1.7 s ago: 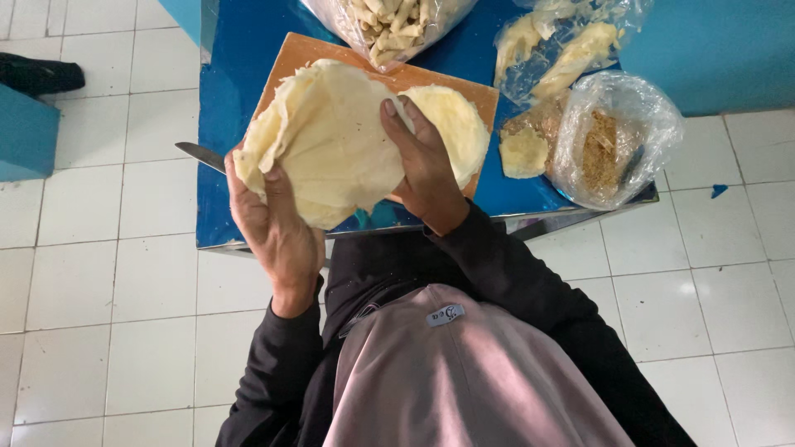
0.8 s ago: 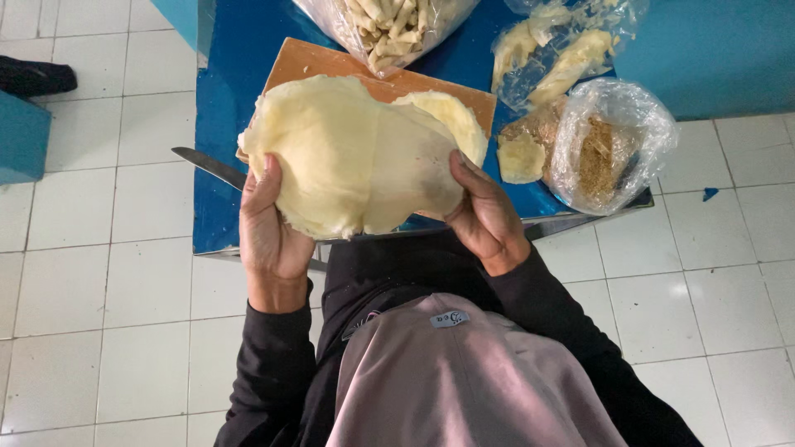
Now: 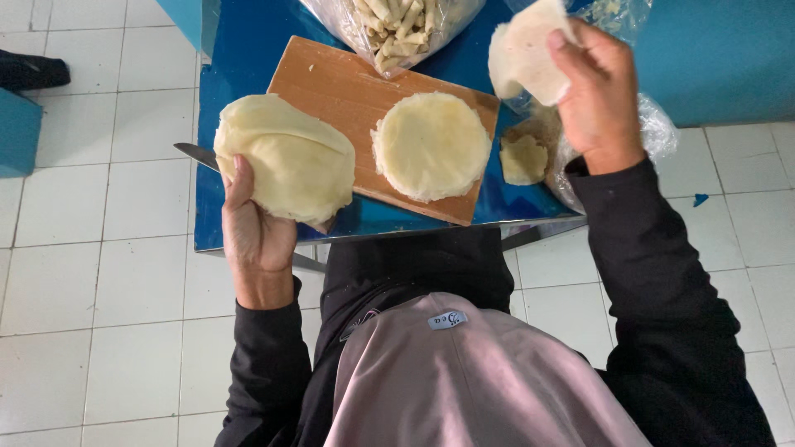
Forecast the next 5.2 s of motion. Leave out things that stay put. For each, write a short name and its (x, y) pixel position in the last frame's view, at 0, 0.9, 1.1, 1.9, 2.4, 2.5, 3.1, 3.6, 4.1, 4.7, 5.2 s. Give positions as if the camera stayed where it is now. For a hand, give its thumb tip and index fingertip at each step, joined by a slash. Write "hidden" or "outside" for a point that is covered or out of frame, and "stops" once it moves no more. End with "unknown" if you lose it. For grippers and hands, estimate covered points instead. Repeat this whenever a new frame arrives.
stack of pale yellow wrappers: (286, 159) (301, 153) (305, 154) (320, 151) (310, 161) (298, 158) (304, 156) (301, 157) (305, 156) (307, 158) (313, 148)
thin round wrapper: (528, 52) (424, 141) (432, 141) (432, 141) (432, 141) hidden hidden hidden hidden hidden hidden
thin round wrapper: hidden hidden hidden (348, 124) (386, 146) (417, 146) (426, 134) (427, 142) (429, 144) (430, 145) (439, 141)
left hand: (235, 159)/(243, 130) (242, 169)/(267, 137) (247, 169)/(274, 133) (276, 173)/(295, 136) (244, 166)/(273, 132) (227, 166)/(261, 134) (246, 178)/(267, 148) (252, 184)/(269, 147) (253, 179)/(270, 153) (259, 180)/(269, 163) (304, 177)/(306, 178)
right hand: (548, 51)/(534, 29) (431, 204)/(416, 158) (428, 175)/(416, 120) (372, 129)/(364, 125) (422, 135)/(397, 125) (455, 127)/(430, 118) (443, 163)/(417, 145) (457, 185)/(425, 164) (471, 130)/(484, 125) (481, 138)/(494, 136) (334, 184)/(342, 156)

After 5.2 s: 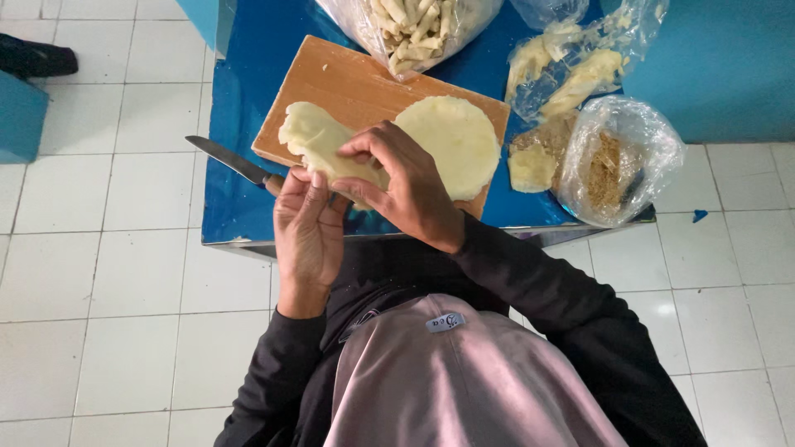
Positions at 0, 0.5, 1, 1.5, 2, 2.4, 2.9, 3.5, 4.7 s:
stack of pale yellow wrappers: (323, 147) (328, 144) (325, 137) (330, 150) (323, 144) (322, 130) (330, 141) (305, 149) (309, 157)
thin round wrapper: hidden hidden hidden hidden (360, 143) (370, 128) (415, 141) (462, 84) (439, 149)
left hand: (313, 175)/(314, 176) (315, 168)/(325, 163) (343, 178)/(326, 157) (335, 166)/(317, 154) (323, 139)/(305, 112) (324, 145)/(291, 110) (296, 137)/(298, 100) (249, 152)/(275, 123) (253, 170)/(278, 142)
right hand: (343, 184)/(352, 156) (354, 179)/(355, 161) (354, 166)/(358, 154) (358, 156)/(359, 149) (376, 120)/(363, 125) (385, 125)/(356, 118) (453, 136)/(426, 124) (468, 137)/(456, 111) (489, 129)/(501, 125)

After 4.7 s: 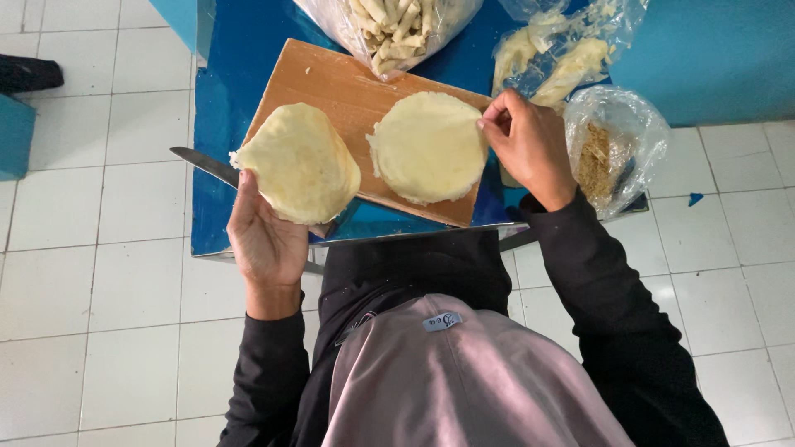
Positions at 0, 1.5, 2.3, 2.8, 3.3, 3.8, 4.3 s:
stack of pale yellow wrappers: (298, 161) (333, 157) (334, 143) (315, 150) (302, 162) (295, 164) (272, 160)
thin round wrapper: hidden hidden (341, 172) (359, 152) (365, 157) (444, 184) (429, 107)
left hand: (241, 177)/(265, 148) (307, 171)/(309, 170) (309, 172)/(309, 149) (308, 176)/(295, 147) (270, 175)/(267, 130) (222, 167)/(250, 131) (207, 169)/(235, 133)
right hand: (478, 124)/(491, 119) (393, 166)/(399, 161) (364, 170)/(360, 172) (387, 134)/(342, 132) (397, 152)/(372, 142) (507, 170)/(485, 158) (451, 148)/(436, 125)

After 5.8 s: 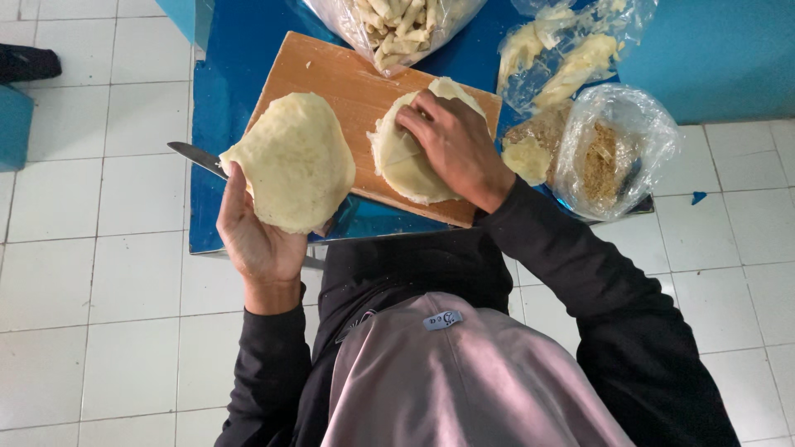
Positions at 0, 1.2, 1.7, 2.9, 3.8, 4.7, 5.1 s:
stack of pale yellow wrappers: (292, 160) (289, 160) (322, 139) (325, 145) (323, 176) (284, 153) (287, 152)
thin round wrapper: hidden hidden hidden (372, 157) (443, 184) (435, 135) (436, 139)
left hand: (226, 169)/(256, 134) (219, 170)/(252, 130) (286, 166)/(298, 130) (313, 158)/(310, 129) (274, 159)/(286, 122) (232, 158)/(252, 127) (234, 158)/(254, 127)
right hand: (416, 133)/(404, 125) (492, 150)/(459, 129) (343, 190)/(348, 155) (388, 142)/(368, 133) (511, 167)/(482, 157) (451, 182)/(420, 158) (430, 206)/(413, 169)

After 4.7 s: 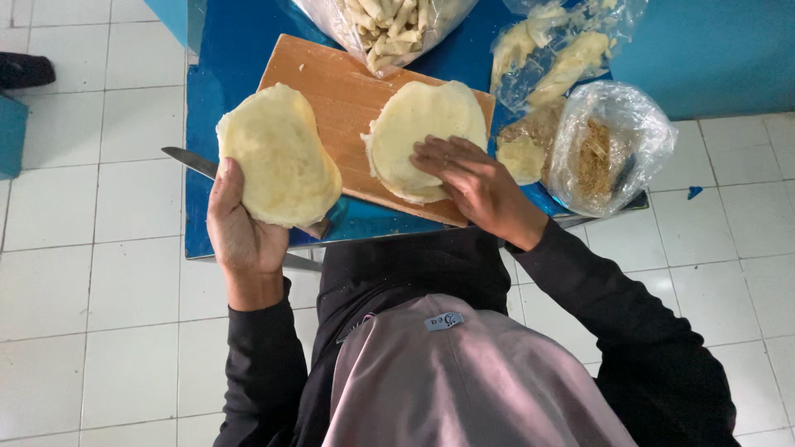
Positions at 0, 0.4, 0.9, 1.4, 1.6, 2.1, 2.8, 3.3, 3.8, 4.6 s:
stack of pale yellow wrappers: (280, 155) (282, 155) (289, 157) (325, 146) (340, 155) (336, 149) (312, 162) (299, 173) (279, 163) (269, 155)
thin round wrapper: hidden hidden hidden hidden hidden (346, 165) (362, 165) (396, 184) (557, 130) (425, 139)
left hand: (227, 161)/(247, 130) (229, 161)/(249, 130) (240, 160)/(260, 125) (293, 178)/(320, 132) (285, 181)/(323, 120) (313, 167)/(337, 141) (286, 175)/(310, 143) (235, 167)/(266, 128) (210, 164)/(238, 127) (208, 165)/(236, 127)
right hand: (447, 181)/(415, 158) (427, 206)/(409, 169) (414, 171)/(402, 110) (321, 186)/(338, 147) (342, 171)/(344, 156) (371, 157)/(361, 160) (381, 152)/(360, 130) (451, 177)/(422, 164) (589, 128)/(574, 104) (446, 194)/(421, 167)

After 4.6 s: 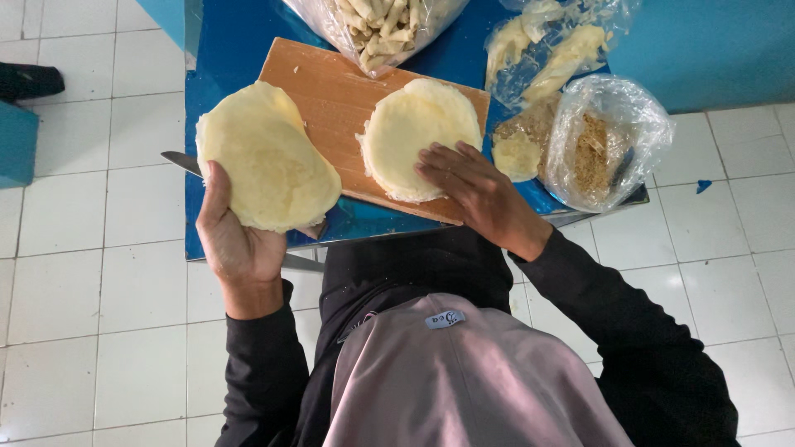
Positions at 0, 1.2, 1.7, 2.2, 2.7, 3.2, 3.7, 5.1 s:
stack of pale yellow wrappers: (267, 158) (352, 145) (354, 179) (335, 187) (348, 174) (305, 201) (309, 186) (280, 152)
thin round wrapper: hidden hidden hidden (373, 183) (372, 191) (370, 199) (373, 187) (422, 139)
left hand: (206, 168)/(233, 130) (352, 172)/(346, 163) (342, 186)/(340, 176) (312, 180)/(318, 164) (345, 195)/(341, 160) (267, 190)/(275, 181) (273, 173)/(283, 150) (216, 153)/(245, 123)
right hand: (444, 193)/(418, 166) (359, 172)/(357, 159) (374, 172)/(365, 168) (401, 158)/(379, 159) (355, 192)/(357, 165) (401, 171)/(377, 163) (404, 174)/(372, 167) (449, 187)/(417, 158)

